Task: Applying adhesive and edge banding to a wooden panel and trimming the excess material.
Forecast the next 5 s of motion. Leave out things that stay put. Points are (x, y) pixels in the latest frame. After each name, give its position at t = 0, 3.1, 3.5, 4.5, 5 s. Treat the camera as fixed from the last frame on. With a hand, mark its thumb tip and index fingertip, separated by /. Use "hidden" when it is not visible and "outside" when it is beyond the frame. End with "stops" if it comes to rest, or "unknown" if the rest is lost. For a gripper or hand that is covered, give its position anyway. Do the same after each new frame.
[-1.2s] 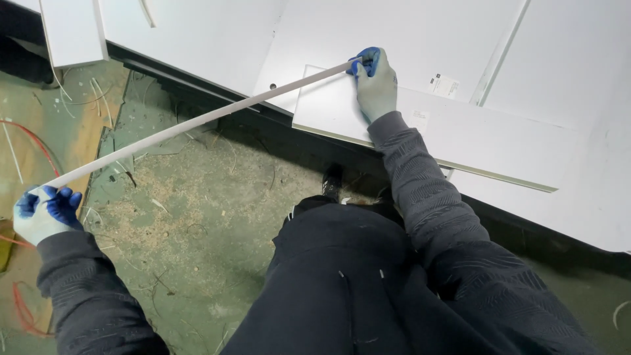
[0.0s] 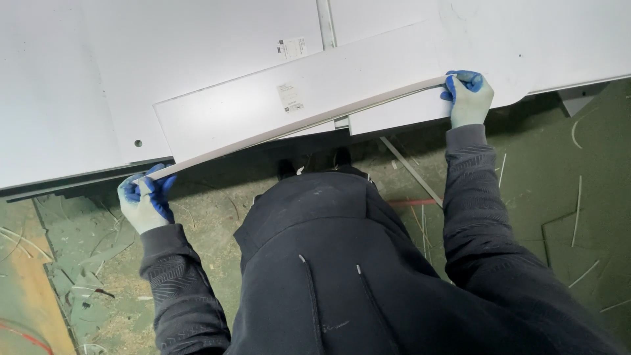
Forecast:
long pale edge banding strip: (296, 125) (344, 113) (340, 111) (341, 114) (341, 117)
left hand: (141, 175)/(137, 177) (172, 173)/(165, 174) (170, 166)/(166, 167) (174, 166)/(169, 167) (175, 165)/(171, 166)
right hand: (450, 76)/(453, 74) (507, 69)/(500, 61) (489, 68)/(481, 63) (482, 76)/(474, 70) (485, 83)/(478, 76)

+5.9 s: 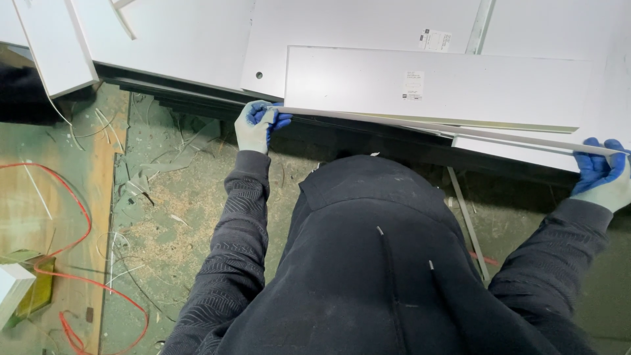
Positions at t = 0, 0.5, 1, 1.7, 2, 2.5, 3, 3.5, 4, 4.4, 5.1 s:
left hand: (274, 108)/(271, 108) (274, 107)/(270, 106) (273, 106)/(270, 105) (272, 106)/(268, 103) (273, 107)/(268, 104) (274, 106)/(268, 105) (302, 113)/(301, 104) (307, 111)/(299, 110) (305, 110)/(301, 105) (302, 109)/(305, 97) (324, 114)/(320, 109)
right hand: (614, 153)/(609, 143) (612, 149)/(608, 141) (612, 148)/(606, 143) (617, 143)/(606, 137) (618, 142)/(609, 136) (614, 142)/(603, 135) (614, 144)/(601, 137) (616, 148)/(621, 144) (619, 148)/(617, 144) (619, 148)/(615, 144) (626, 147)/(623, 143)

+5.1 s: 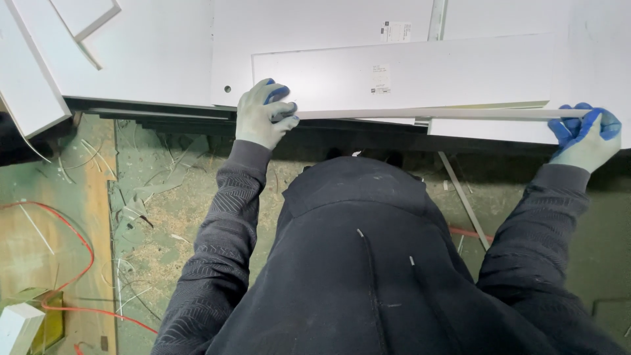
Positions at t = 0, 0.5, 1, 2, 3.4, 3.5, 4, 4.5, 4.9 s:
long pale edge banding strip: (414, 113) (415, 113) (416, 112) (398, 118) stops
left hand: (298, 118)/(293, 114) (296, 120)/(291, 116) (304, 119)/(287, 110) (300, 134)/(308, 64) (312, 114)/(309, 104) (310, 115)/(308, 104) (327, 115)/(316, 109) (328, 115)/(333, 113) (334, 113)/(333, 114)
right hand: (598, 113)/(596, 110) (601, 113)/(599, 109) (603, 104)/(602, 105) (586, 120)/(584, 120) stops

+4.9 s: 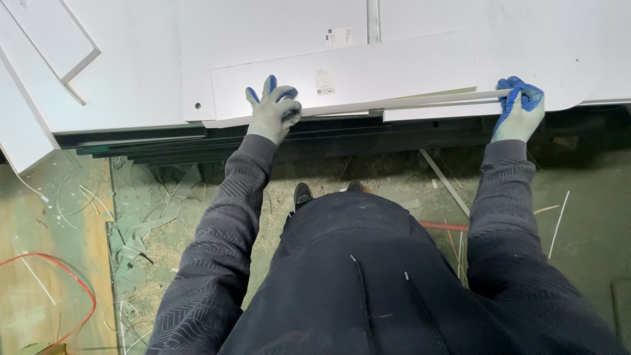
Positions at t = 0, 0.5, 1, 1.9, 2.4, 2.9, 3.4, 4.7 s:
left hand: (298, 115)/(297, 115) (297, 121)/(296, 115) (323, 125)/(320, 103) (329, 129)/(326, 102) (327, 110)/(324, 109) (350, 112)/(346, 103) (354, 145)/(357, 87) (356, 128)/(369, 104)
right hand: (519, 87)/(519, 82) (519, 87)/(519, 82) (517, 86)/(517, 82) (519, 82)/(518, 81) (520, 83)/(519, 79) (518, 84)/(518, 81) (518, 83)/(517, 79) (509, 112)/(509, 113)

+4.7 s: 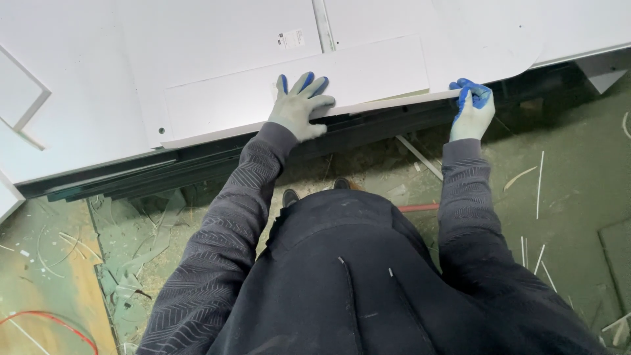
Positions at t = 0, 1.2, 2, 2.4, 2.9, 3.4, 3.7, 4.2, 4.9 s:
long pale edge banding strip: (315, 114) (306, 118) (310, 113) (306, 115) (293, 118) (286, 123) stops
narrow white wooden panel: (299, 88) (298, 90) (303, 89) (301, 91) (279, 94) (276, 99) stops
left hand: (326, 127)/(334, 101) (344, 116)/(331, 103) (364, 118)/(360, 98) (359, 109)/(358, 93) (324, 124)/(337, 71) (347, 124)/(350, 94) (354, 116)/(354, 101) (351, 118)/(352, 105) (374, 108)/(373, 96)
right hand: (467, 87)/(467, 88) (463, 85)/(461, 79) (461, 85)/(460, 76) (461, 84)/(460, 76) (443, 90)/(442, 83) (438, 90)/(436, 88) stops

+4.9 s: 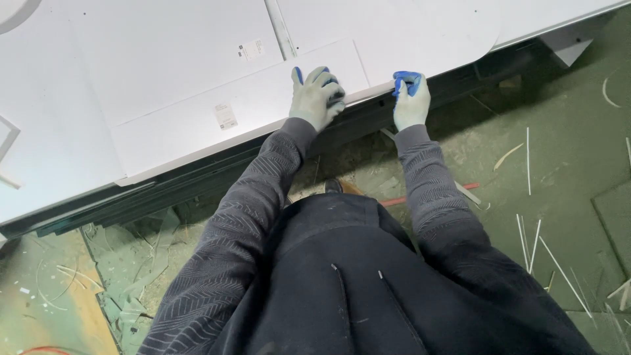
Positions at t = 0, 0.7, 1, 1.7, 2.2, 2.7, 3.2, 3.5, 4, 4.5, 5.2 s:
left hand: (342, 107)/(340, 95) (359, 110)/(365, 68) (351, 104)/(368, 84) (367, 86)/(367, 90) (364, 82)/(366, 89) (371, 84)/(366, 88) (353, 53)/(338, 11) (305, 126)/(293, 69) (304, 126)/(293, 71) (303, 128)/(301, 76) (305, 131)/(305, 88)
right hand: (401, 79)/(399, 77) (400, 79)/(398, 75) (399, 80)/(396, 75) (400, 82)/(397, 76) (399, 79)/(397, 75) (401, 79)/(397, 73) (397, 77)/(398, 76) (390, 86)/(398, 78) (386, 89)/(405, 77) (385, 95)/(394, 55) (350, 115)/(334, 48)

